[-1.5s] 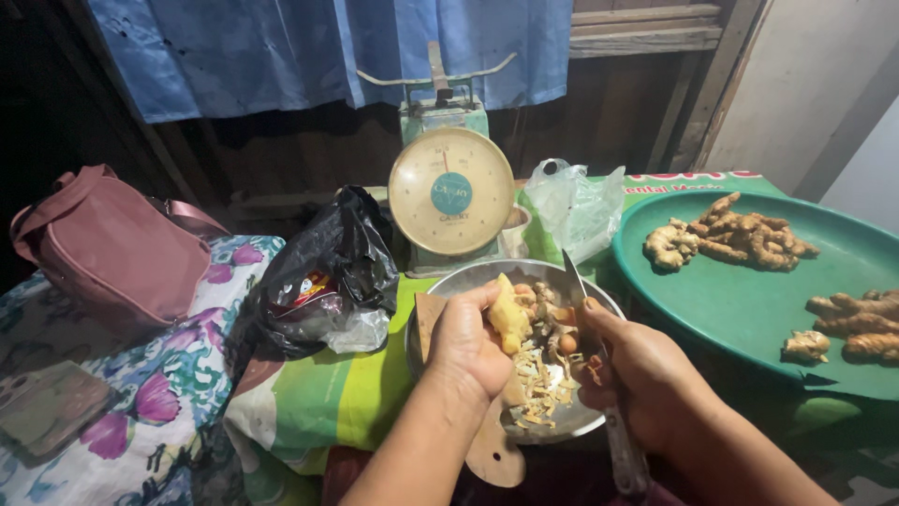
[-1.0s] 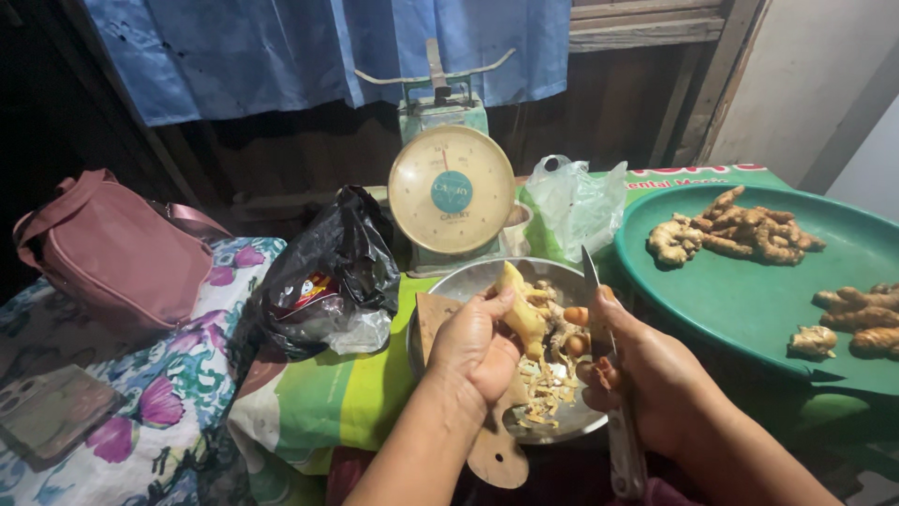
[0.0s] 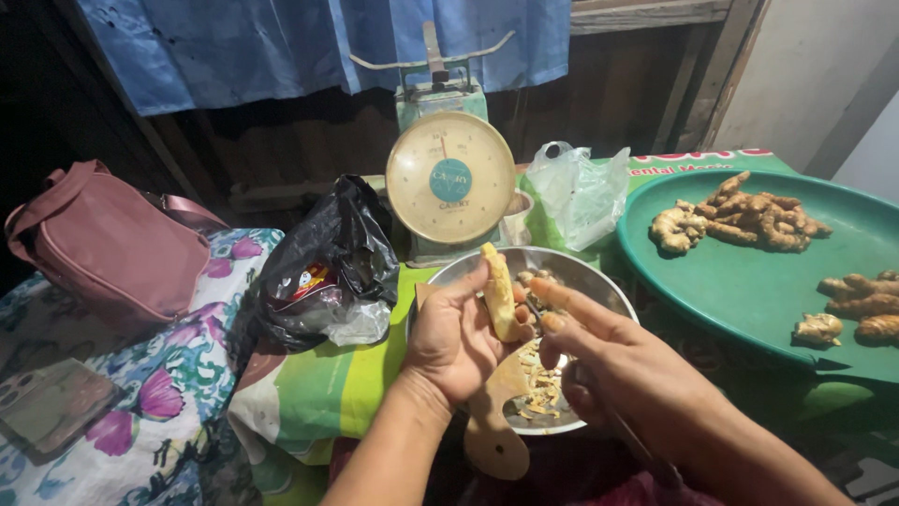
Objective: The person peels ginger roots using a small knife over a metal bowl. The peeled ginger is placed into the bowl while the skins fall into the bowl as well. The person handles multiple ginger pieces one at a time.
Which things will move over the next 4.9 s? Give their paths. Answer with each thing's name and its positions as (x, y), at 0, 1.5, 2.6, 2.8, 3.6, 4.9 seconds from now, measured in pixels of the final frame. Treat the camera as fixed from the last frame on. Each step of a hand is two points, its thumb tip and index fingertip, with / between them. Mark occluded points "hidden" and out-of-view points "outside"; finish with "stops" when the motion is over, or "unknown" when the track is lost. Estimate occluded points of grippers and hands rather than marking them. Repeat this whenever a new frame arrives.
small kitchen knife: (587, 382) (543, 312) (583, 336) (548, 308) (544, 303) (560, 319)
partly peeled yellow ginger piece: (499, 292) (515, 281) (521, 284) (520, 281) (521, 291) (518, 285)
left hand: (480, 260)/(505, 265) (511, 291)/(528, 251) (499, 265)/(531, 260) (498, 268)/(530, 254) (500, 272)/(532, 272) (518, 301)/(533, 261)
right hand: (563, 332)/(548, 307) (551, 317)/(534, 296) (575, 288)/(565, 309) (555, 305)/(552, 328) (542, 315)/(548, 296) (573, 323)/(556, 287)

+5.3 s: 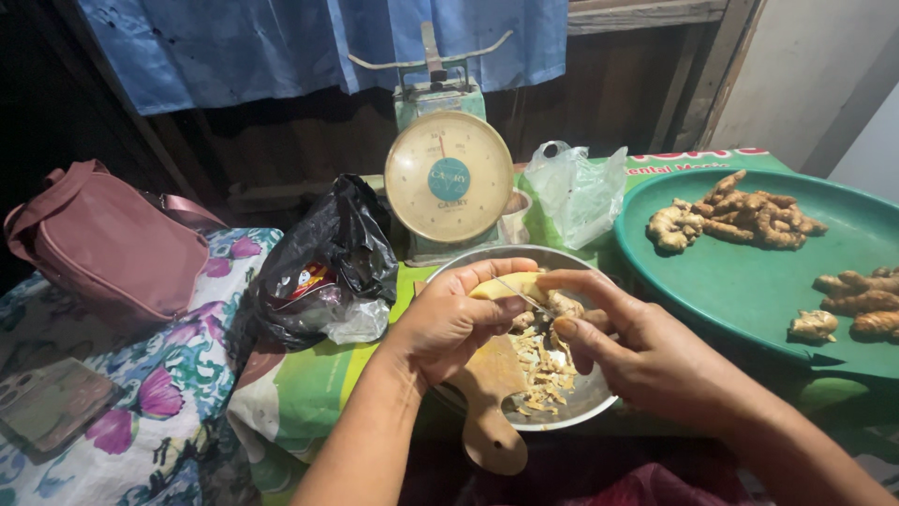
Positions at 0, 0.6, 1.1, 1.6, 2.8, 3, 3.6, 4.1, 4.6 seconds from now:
small kitchen knife: (558, 322) (555, 314) (546, 306) (557, 319) (584, 304) (587, 336) (552, 318) (549, 310) (551, 329)
partly peeled yellow ginger piece: (510, 287) (508, 287) (513, 281) (508, 290) (497, 294) (505, 293) (514, 291) (513, 299) (499, 323)
left hand: (517, 303)/(534, 267) (518, 303)/(538, 267) (523, 295)/(539, 266) (521, 311)/(539, 273) (484, 254)/(519, 279) (487, 267)/(518, 278) (507, 282)/(532, 283) (511, 288)/(533, 296) (513, 316)/(522, 325)
right hand: (558, 323)/(535, 285) (572, 324)/(544, 280) (542, 317)/(528, 269) (564, 320)/(543, 286) (571, 316)/(560, 310) (573, 322)/(550, 285) (551, 327)/(530, 285) (542, 325)/(523, 286) (555, 338)/(531, 314)

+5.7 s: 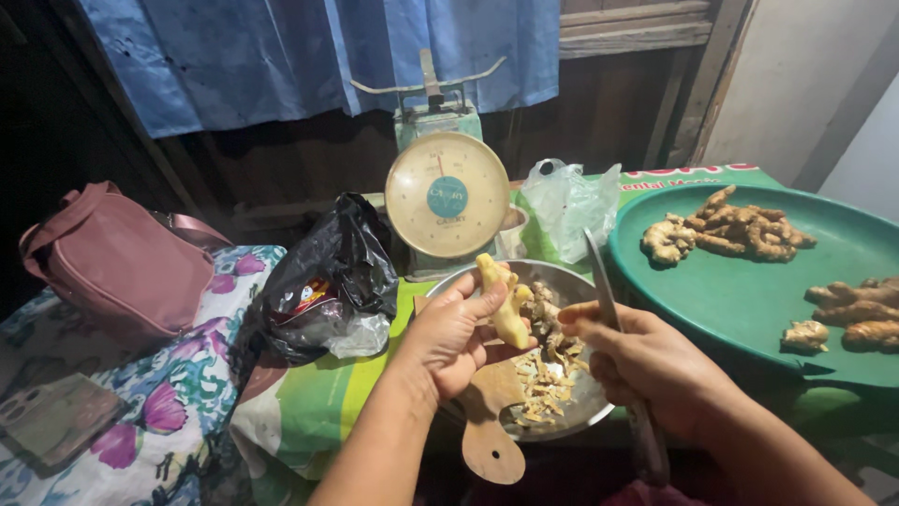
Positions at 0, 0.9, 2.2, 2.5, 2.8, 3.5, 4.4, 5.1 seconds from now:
small kitchen knife: (618, 344) (558, 331) (542, 324) (537, 321) (553, 317) (544, 329) (582, 331) (598, 327)
partly peeled yellow ginger piece: (501, 301) (510, 289) (505, 285) (505, 277) (505, 277) (508, 278) (528, 285) (523, 285)
left hand: (499, 282)/(510, 276) (495, 303)/(512, 273) (483, 293)/(510, 268) (485, 285)/(508, 261) (481, 285)/(506, 263) (484, 290)/(507, 268) (525, 317)/(534, 266) (512, 310)/(507, 278)
right hand: (578, 326)/(561, 328) (572, 332)/(556, 337) (551, 327)/(542, 336) (543, 327)/(534, 333) (555, 308)/(540, 319) (543, 326)/(524, 322) (533, 300)/(535, 311) (563, 306)/(554, 311)

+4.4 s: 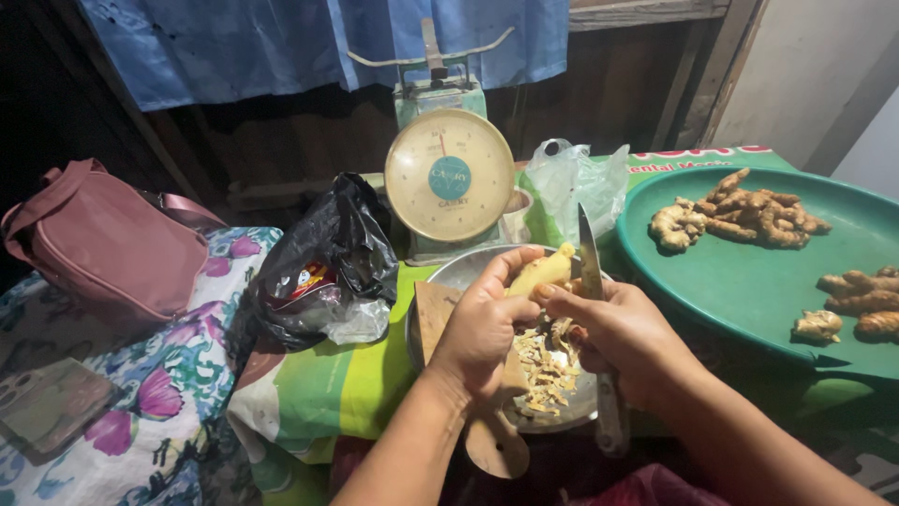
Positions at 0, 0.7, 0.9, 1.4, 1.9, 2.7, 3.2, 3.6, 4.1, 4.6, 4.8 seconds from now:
small kitchen knife: (598, 323) (614, 319) (625, 320) (600, 316) (604, 307) (618, 344) (592, 345) (592, 338) (564, 300) stops
partly peeled yellow ginger piece: (541, 274) (535, 273) (527, 265) (542, 288) (531, 285) (526, 286) (505, 270) (501, 268) stops
left hand: (538, 308)/(548, 253) (523, 299)/(518, 265) (520, 297)/(506, 264) (552, 329)/(556, 273) (545, 323)/(540, 278) (517, 295)/(523, 274) (496, 273)/(496, 257) (498, 267)/(494, 256) (497, 264)/(495, 253) stops
right hand: (546, 290)/(547, 301) (578, 297)/(567, 301) (586, 311)/(580, 293) (569, 298)/(561, 293) (564, 300)/(555, 298) (586, 278)/(562, 276) (563, 310)/(549, 273) (563, 316)/(543, 278) (547, 310)/(530, 283) (548, 303)/(533, 280) (555, 305)/(536, 277)

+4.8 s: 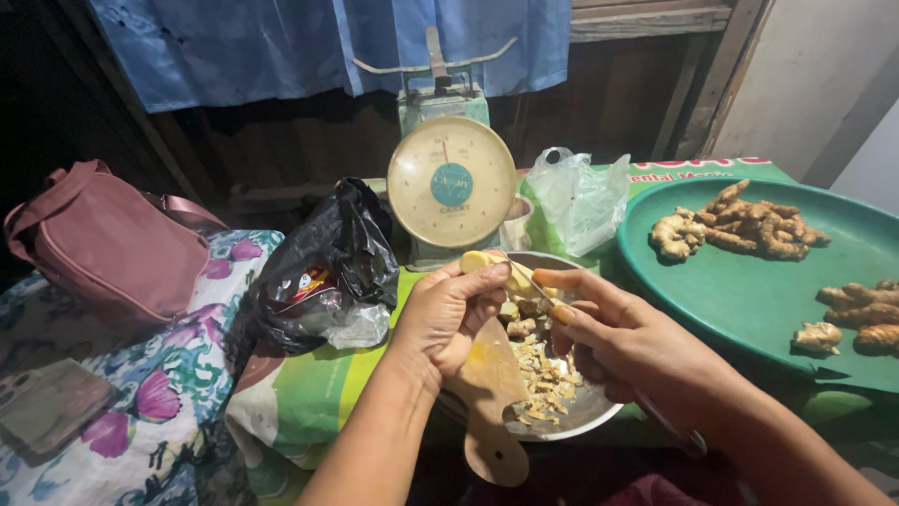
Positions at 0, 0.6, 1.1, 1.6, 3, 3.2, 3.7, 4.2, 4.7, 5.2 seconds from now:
small kitchen knife: (556, 306) (558, 306) (551, 300) (602, 329) (546, 296) (582, 337) (571, 323) (566, 294) (556, 302) (567, 299)
partly peeled yellow ginger piece: (499, 271) (506, 272) (507, 272) (522, 280) (511, 301) (519, 305) (520, 298) (524, 302) (520, 289) (525, 293)
left hand: (499, 267)/(501, 258) (506, 266)/(506, 259) (509, 267)/(506, 262) (509, 272)/(513, 271) (519, 282)/(527, 273) (525, 279)/(539, 276) (511, 269)/(541, 273) (527, 274)/(544, 263) (526, 284)/(537, 270) (536, 286)/(543, 274)
right hand: (554, 310)/(535, 282) (567, 316)/(541, 276) (549, 313)/(536, 283) (596, 281)/(570, 273) (545, 309)/(535, 279) (556, 289)/(538, 268) (563, 290)/(551, 288) (572, 296)/(555, 274) (564, 315)/(543, 274) (565, 307)/(546, 278)

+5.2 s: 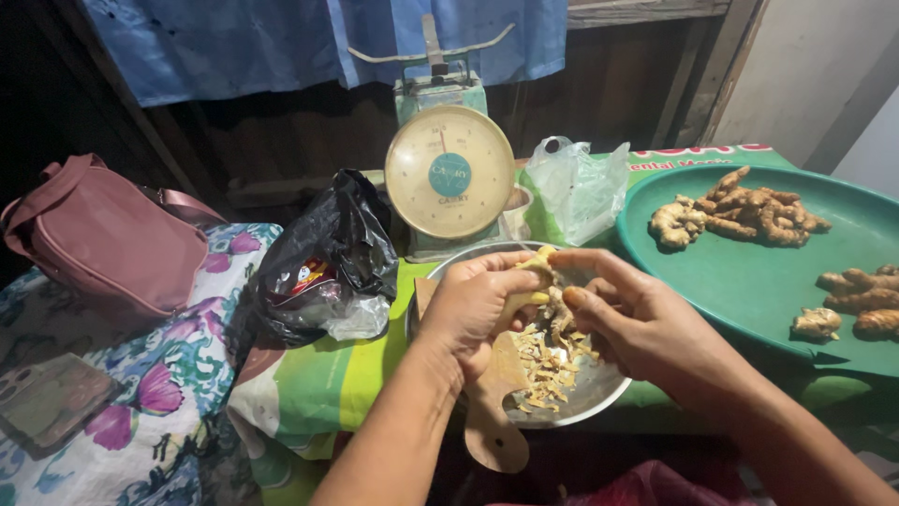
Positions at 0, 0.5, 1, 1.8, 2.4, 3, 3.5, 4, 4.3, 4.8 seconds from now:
small kitchen knife: (567, 290) (564, 284) (603, 313) (615, 324) (627, 341) (607, 323) (613, 287) (574, 284) (580, 288) (566, 290)
partly peeled yellow ginger piece: (525, 284) (526, 290) (532, 289) (534, 290) (532, 298) (532, 311) (550, 296) (527, 304) (526, 303) (536, 291)
left hand: (536, 277)/(543, 265) (539, 282)/(545, 266) (547, 282)/(554, 270) (544, 277)/(545, 272) (548, 282)/(546, 281) (557, 294)/(556, 291) (567, 301)/(570, 283) (548, 279)/(550, 271) (548, 279)/(550, 269) (548, 290)/(545, 274)
right hand: (566, 297)/(547, 269) (566, 291)/(551, 271) (580, 284)/(567, 278) (591, 275)/(567, 251) (602, 291)/(572, 265) (583, 305)/(555, 277) (581, 276)/(561, 276) (590, 299)/(571, 260) (592, 291)/(568, 267) (571, 302)/(563, 269)

